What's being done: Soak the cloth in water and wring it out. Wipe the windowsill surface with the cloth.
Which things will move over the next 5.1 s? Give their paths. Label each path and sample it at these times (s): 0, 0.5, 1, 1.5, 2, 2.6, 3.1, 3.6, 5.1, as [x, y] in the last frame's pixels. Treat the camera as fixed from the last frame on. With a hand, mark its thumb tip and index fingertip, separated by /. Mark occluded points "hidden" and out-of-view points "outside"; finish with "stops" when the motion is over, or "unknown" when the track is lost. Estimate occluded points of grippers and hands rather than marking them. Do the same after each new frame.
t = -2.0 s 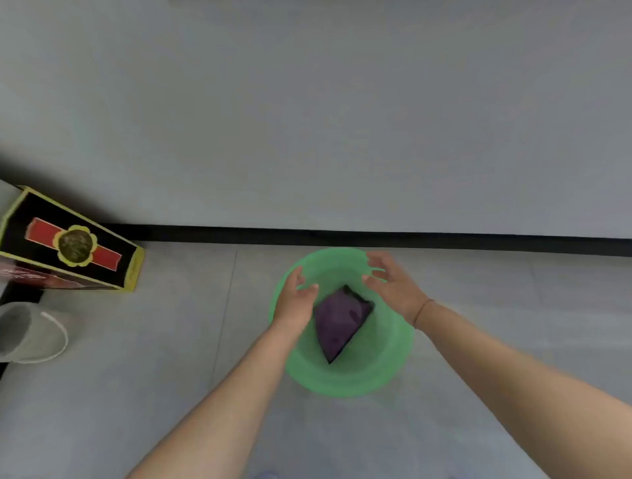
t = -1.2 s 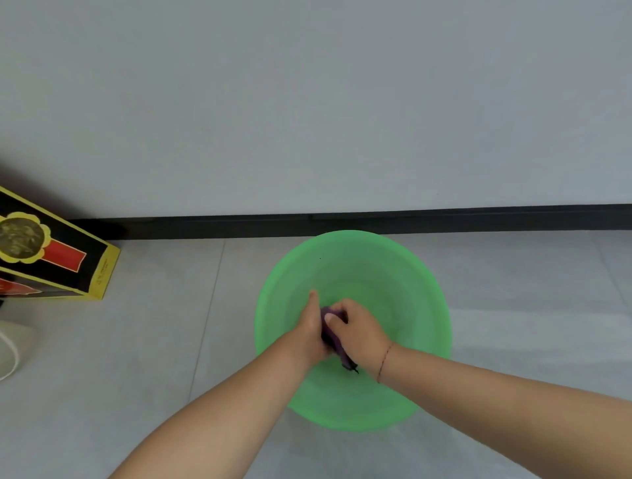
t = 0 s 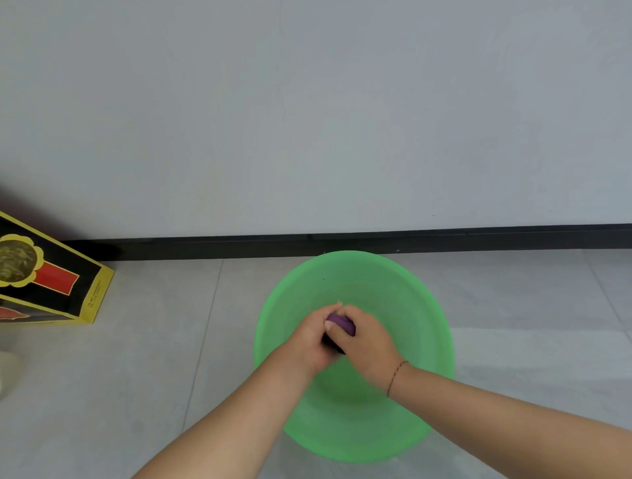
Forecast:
purple cloth with black trim: [339, 328] [355, 324] [358, 324] [358, 331] [343, 316] [330, 258] hidden hidden outside
left hand: [344, 306]/[352, 314] [366, 298]/[373, 304] [371, 351]/[364, 341] [357, 337]/[361, 347] [355, 306]/[352, 309] [320, 226]/[339, 242] outside unknown
right hand: [325, 321]/[334, 329] [334, 278]/[322, 277] [336, 278]/[327, 288] [351, 282]/[345, 292] [339, 296]/[338, 295] [342, 256]/[338, 242] unknown

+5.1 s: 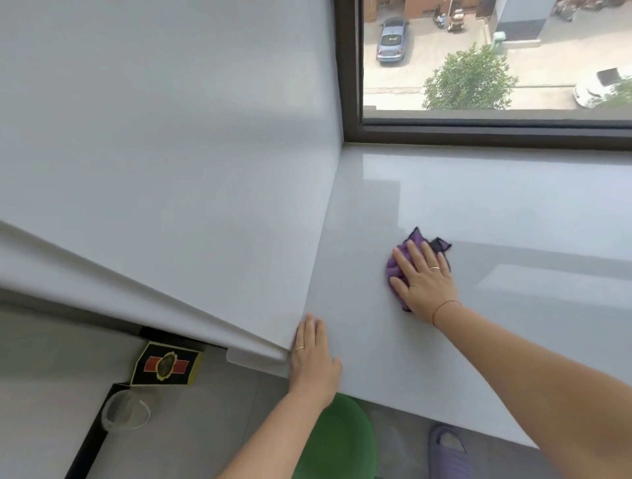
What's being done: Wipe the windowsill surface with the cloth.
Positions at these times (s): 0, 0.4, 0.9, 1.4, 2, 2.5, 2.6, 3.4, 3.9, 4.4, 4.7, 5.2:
purple cloth with black trim: [416, 269] [334, 319] [402, 354] [365, 305] [349, 286] [342, 267] [356, 254] [361, 215] [367, 200] [362, 183] [364, 180] [381, 171]
left hand: [331, 348]/[312, 310] [320, 316]/[309, 291] [328, 351]/[322, 315] [356, 372]/[315, 322] [356, 370]/[319, 319] [363, 302]/[321, 272] [373, 292]/[326, 264] [387, 281]/[331, 259] [385, 243]/[336, 222] [387, 247]/[338, 223] [384, 237]/[342, 215] [384, 222]/[361, 198]
right hand: [391, 277]/[395, 248] [304, 354]/[304, 312] [375, 366]/[383, 335] [350, 311]/[348, 281] [335, 291]/[331, 264] [327, 276]/[321, 253] [344, 259]/[337, 236] [342, 227]/[340, 204] [349, 210]/[346, 189] [343, 194]/[341, 175] [348, 191]/[343, 171] [363, 177]/[362, 158]

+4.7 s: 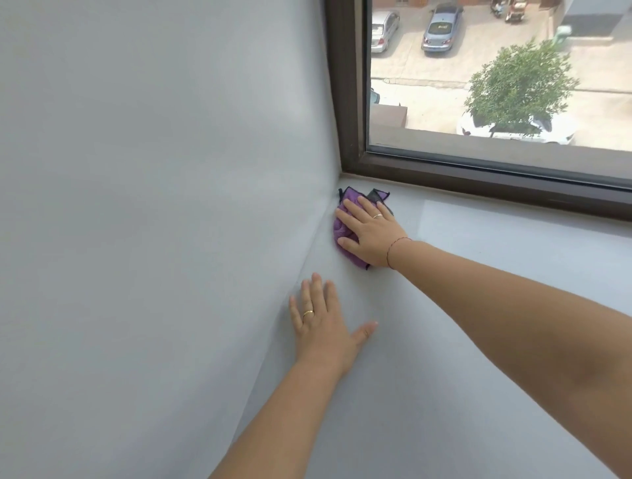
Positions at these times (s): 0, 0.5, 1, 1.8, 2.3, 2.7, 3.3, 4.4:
purple cloth with black trim: [360, 224] [386, 214] [415, 222] [540, 238] [548, 262] [477, 288] [495, 339] [453, 438]
left hand: [371, 317]/[320, 274] [375, 296]/[349, 256] [375, 292]/[349, 254] [426, 325]/[402, 277] [420, 327]/[390, 279] [427, 373]/[395, 313] [401, 418]/[368, 352] outside/[338, 414]
right hand: [336, 238]/[334, 208] [360, 220]/[363, 192] [390, 227]/[391, 200] [506, 231]/[525, 209] [515, 258]/[533, 232] [449, 292]/[454, 257] [460, 340]/[471, 299] [424, 432]/[437, 386]

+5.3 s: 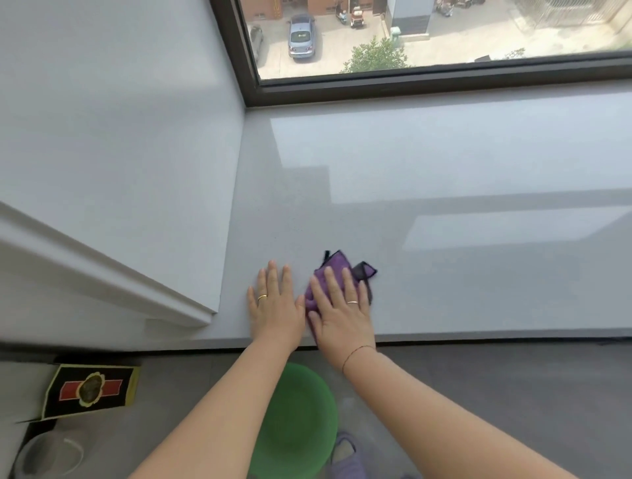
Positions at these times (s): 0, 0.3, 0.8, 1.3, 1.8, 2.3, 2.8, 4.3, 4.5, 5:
purple cloth with black trim: [338, 289] [411, 297] [422, 301] [422, 295] [425, 265] [472, 245] [470, 213] [467, 150] [416, 156] [427, 138]
left hand: [299, 289]/[282, 261] [330, 312]/[309, 276] [355, 316]/[331, 284] [395, 296]/[375, 260] [388, 274]/[372, 242] [388, 254]/[373, 223] [392, 247]/[377, 220] [422, 194]/[392, 163] [418, 186]/[390, 158] [421, 186]/[392, 157]
right hand: [311, 305]/[315, 271] [390, 305]/[395, 271] [401, 307]/[404, 272] [397, 300]/[399, 267] [400, 267]/[408, 237] [450, 240]/[467, 216] [446, 211]/[456, 188] [448, 152]/[452, 135] [402, 157]/[402, 138] [409, 141]/[411, 123]

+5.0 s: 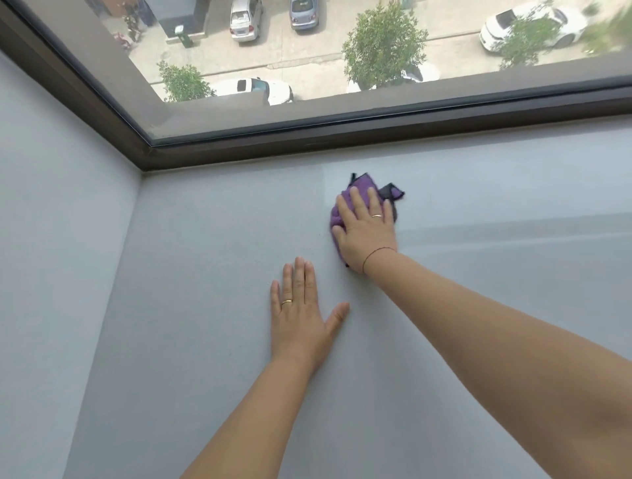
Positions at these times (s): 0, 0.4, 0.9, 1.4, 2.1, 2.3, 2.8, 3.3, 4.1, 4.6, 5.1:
purple cloth with black trim: [362, 214] [411, 185] [366, 178] [297, 181] [492, 164] [402, 178] [579, 151] [463, 197] [576, 226] [501, 281] [466, 325]
left hand: [341, 297]/[301, 259] [350, 260]/[317, 224] [357, 263]/[321, 225] [351, 264]/[333, 222] [385, 254]/[343, 210] [447, 254]/[403, 207] [454, 260]/[415, 213] [470, 271]/[412, 231] [493, 344]/[424, 287] [473, 373]/[420, 324] [477, 393]/[416, 340]
right hand: [336, 220]/[343, 191] [388, 188]/[394, 163] [345, 178]/[347, 154] [276, 190]/[277, 165] [459, 163]/[476, 143] [380, 184]/[378, 160] [549, 150]/[561, 128] [449, 205]/[441, 177] [547, 230]/[552, 200] [488, 287]/[483, 249] [444, 334]/[442, 290]

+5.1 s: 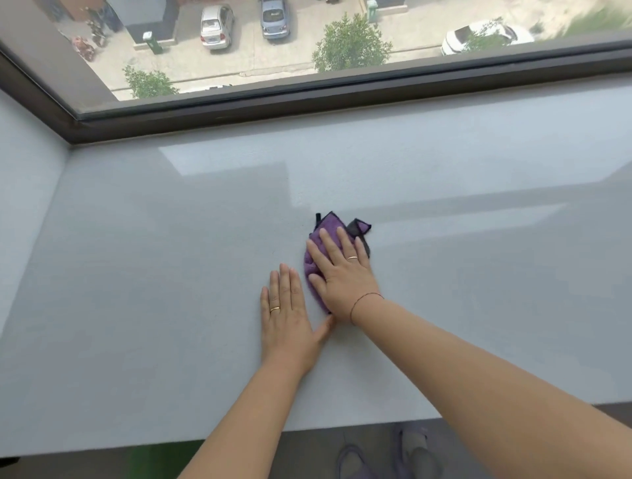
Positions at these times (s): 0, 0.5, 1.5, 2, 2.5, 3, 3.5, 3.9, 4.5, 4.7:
purple cloth with black trim: [336, 257] [361, 279] [444, 330] [404, 378] [360, 397] [494, 369] outside [531, 360] [553, 303] [595, 286]
left hand: [335, 305]/[285, 264] [321, 312]/[292, 280] [299, 360]/[278, 322] [302, 386]/[276, 343] [325, 392]/[298, 346] [421, 388]/[396, 341] [474, 378]/[448, 331] [479, 375]/[455, 330] [471, 339]/[448, 295] [478, 334]/[452, 291]
right hand: [317, 264]/[318, 231] [341, 283]/[345, 248] [411, 328]/[428, 292] [376, 388]/[375, 344] [335, 419]/[332, 371] [457, 368]/[477, 329] outside [508, 370]/[503, 325] [527, 309]/[529, 271] [557, 282]/[575, 252]

